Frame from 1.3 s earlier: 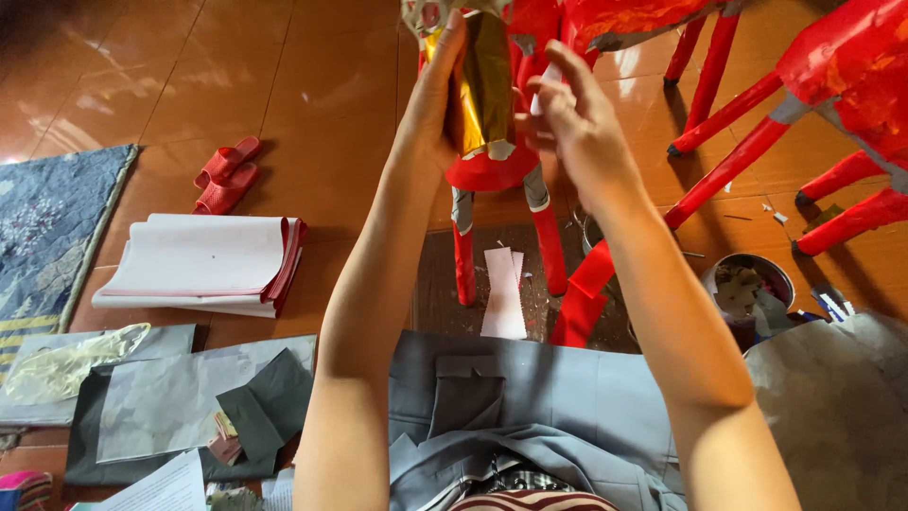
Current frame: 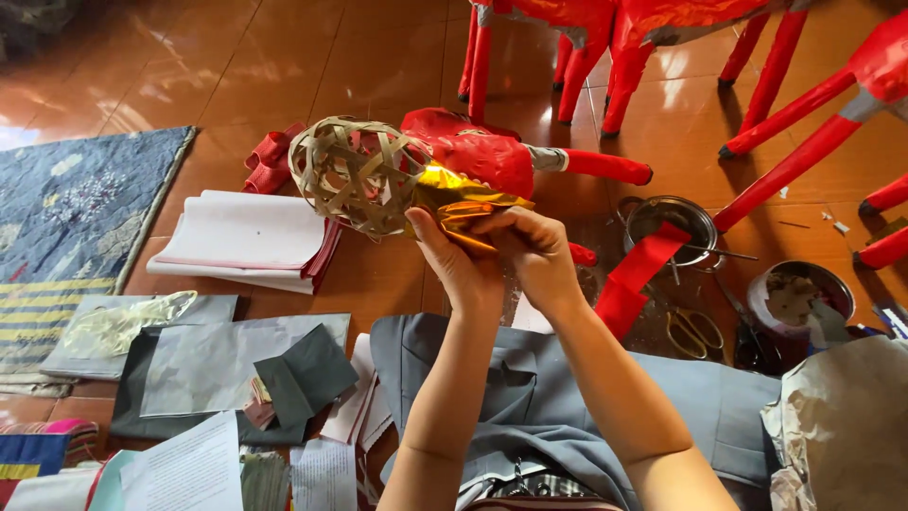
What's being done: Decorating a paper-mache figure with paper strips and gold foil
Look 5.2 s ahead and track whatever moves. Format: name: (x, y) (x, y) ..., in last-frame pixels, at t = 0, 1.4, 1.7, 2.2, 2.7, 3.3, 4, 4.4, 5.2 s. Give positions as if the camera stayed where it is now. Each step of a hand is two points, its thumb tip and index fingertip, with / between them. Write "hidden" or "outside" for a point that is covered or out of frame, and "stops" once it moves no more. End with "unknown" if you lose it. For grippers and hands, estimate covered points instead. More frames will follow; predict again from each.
red paper-mache horse with woven bamboo head: (461, 159) (475, 160) (473, 153) (462, 144) (457, 140) (461, 145) (471, 149) (461, 150) (458, 135)
gold foil sheet: (465, 206) (479, 198) (473, 188) (462, 184) (455, 181) (444, 180) (447, 174) (446, 176) (406, 82)
left hand: (407, 200)/(423, 175) (440, 218)/(457, 208) (427, 195)/(437, 177) (408, 194)/(430, 172) (399, 193)/(429, 169) (403, 195)/(426, 173) (415, 186)/(427, 165) (412, 183)/(424, 163) (352, 66)/(395, 62)
right hand: (480, 231)/(473, 233) (513, 246)/(507, 240) (517, 257)/(500, 258) (468, 210)/(477, 211) (461, 212)/(480, 155) (480, 196)/(488, 181) (485, 219)/(478, 202) (480, 203)/(461, 114) (494, 132)/(487, 97)

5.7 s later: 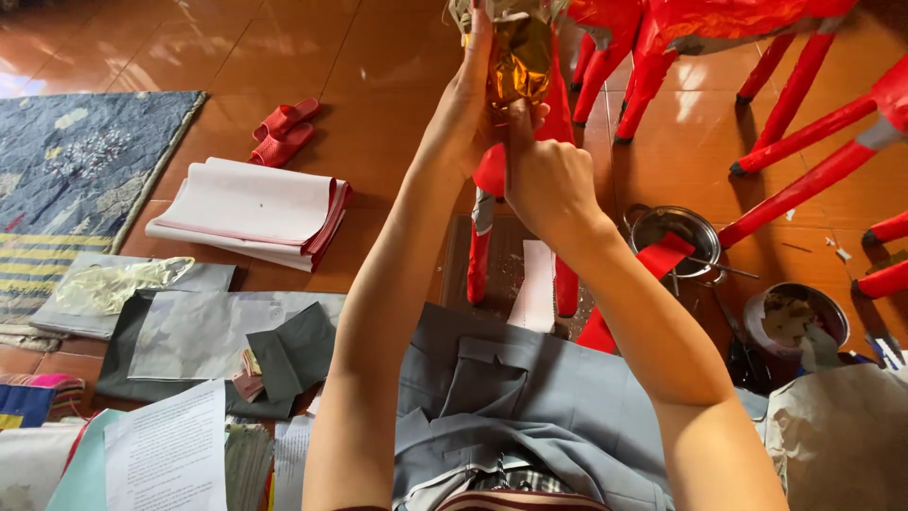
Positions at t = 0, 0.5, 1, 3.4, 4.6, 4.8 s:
red paper-mache horse with woven bamboo head: (525, 128) (542, 134) stops
gold foil sheet: (519, 65) (543, 70) (558, 76) (544, 76) stops
red paper strip with white back: (663, 255) (663, 255) (663, 255) (663, 255) (599, 277) (606, 245)
left hand: (478, 10)/(534, 52) (488, 23)/(540, 46) (499, 29)/(557, 37) (521, 309)/(521, 306) (599, 282)/(611, 241) (566, 237)/(573, 231)
right hand: (520, 157)/(521, 97) (534, 166)/(536, 105) (544, 150)/(562, 116) unknown

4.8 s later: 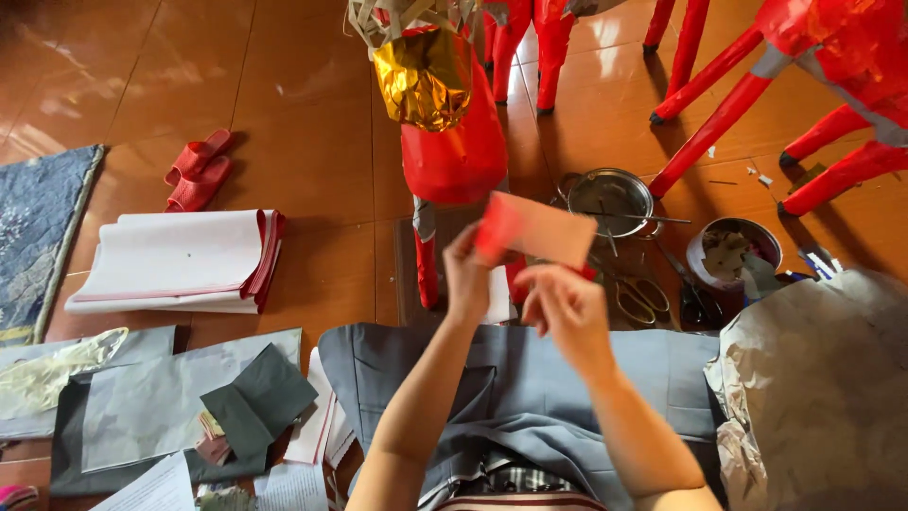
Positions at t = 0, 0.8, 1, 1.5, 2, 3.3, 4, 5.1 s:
red paper strip with white back: (536, 231) (438, 132) (457, 80) (357, 64) (357, 54) (479, 35) hidden hidden
left hand: (495, 232)/(500, 226) (389, 128)/(404, 130) (388, 84)/(400, 67) (363, 67)/(377, 53) (354, 63)/(351, 75) outside outside unknown
right hand: (528, 275)/(513, 280) (478, 111)/(460, 127) (487, 66)/(475, 68) (492, 32)/(478, 29) (495, 11)/(450, 8) (512, 13)/outside outside (518, 15)/(524, 43)

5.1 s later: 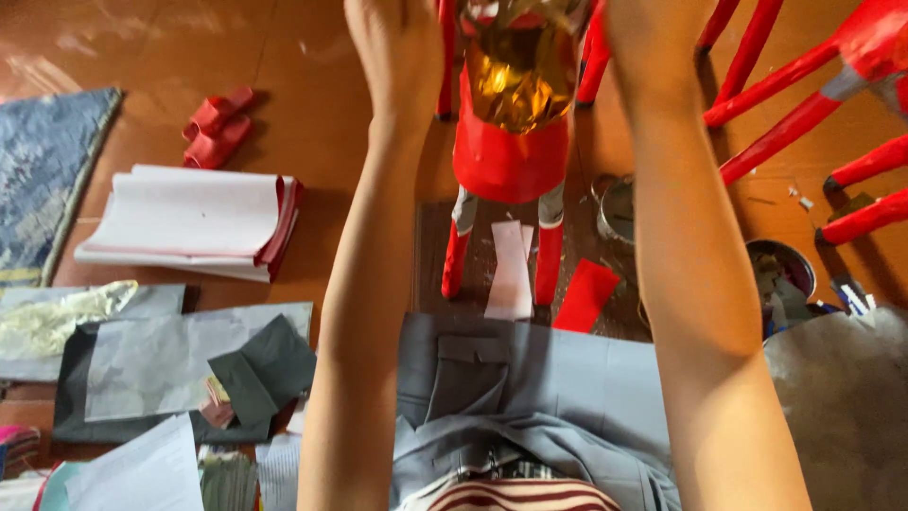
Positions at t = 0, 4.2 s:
white-backed paper strip with serrated edges: (508, 270) (475, 280)

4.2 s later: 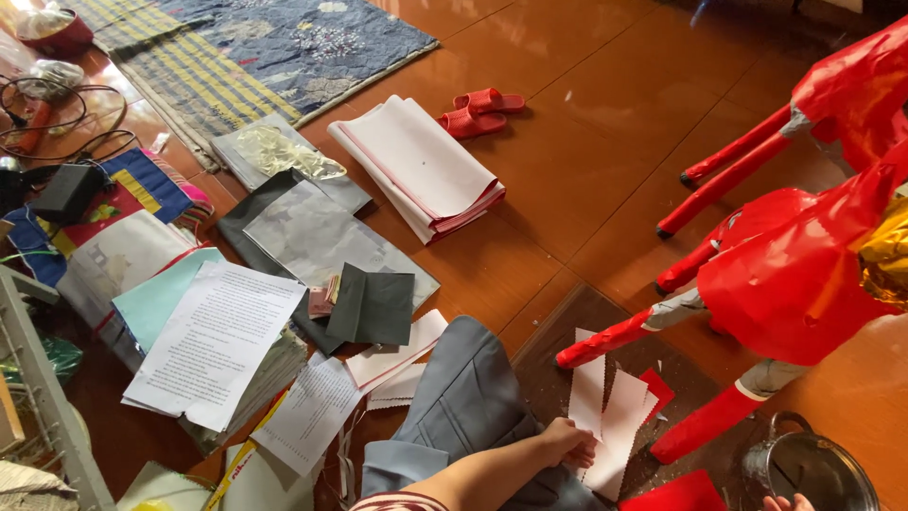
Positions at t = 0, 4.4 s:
white-backed paper strip with serrated edges: (587, 386) (597, 405)
left hand: (598, 435)/(594, 443) (586, 438)/(591, 422)

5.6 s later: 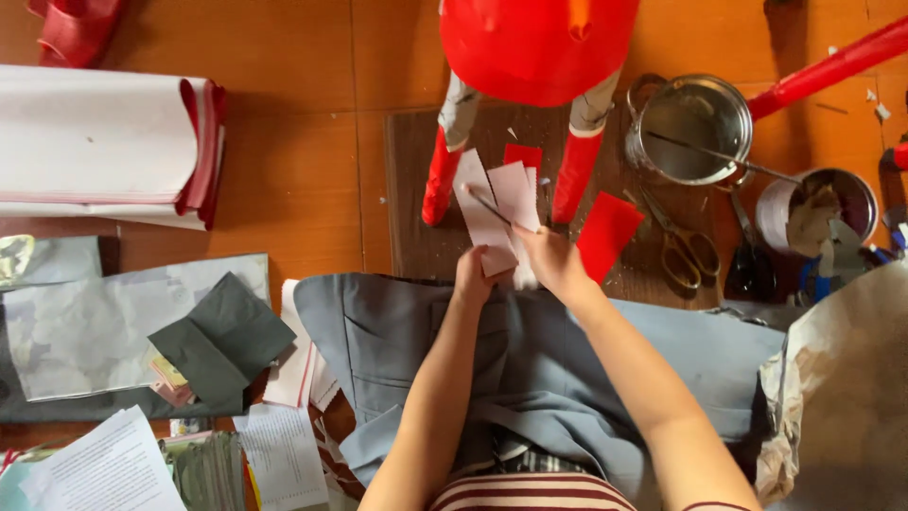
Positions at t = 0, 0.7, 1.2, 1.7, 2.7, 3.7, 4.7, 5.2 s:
white-backed paper strip with serrated edges: (482, 212) (479, 213) (479, 212) (481, 213) (488, 215) (543, 141) outside outside
thin glue applicator stick: (499, 213) (538, 300) (488, 192) (490, 191) (709, 193) (745, 230) (745, 230) hidden
left hand: (487, 244)/(482, 244) (479, 248)/(474, 255) (488, 246)/(483, 249) (491, 245)/(485, 249) (503, 256)/(497, 236) (556, 202)/(563, 178) outside outside
right hand: (527, 237)/(516, 237) (571, 335)/(558, 319) (512, 220)/(504, 213) (516, 220)/(511, 222) (726, 239)/(724, 225) (659, 94)/(533, 87) outside outside

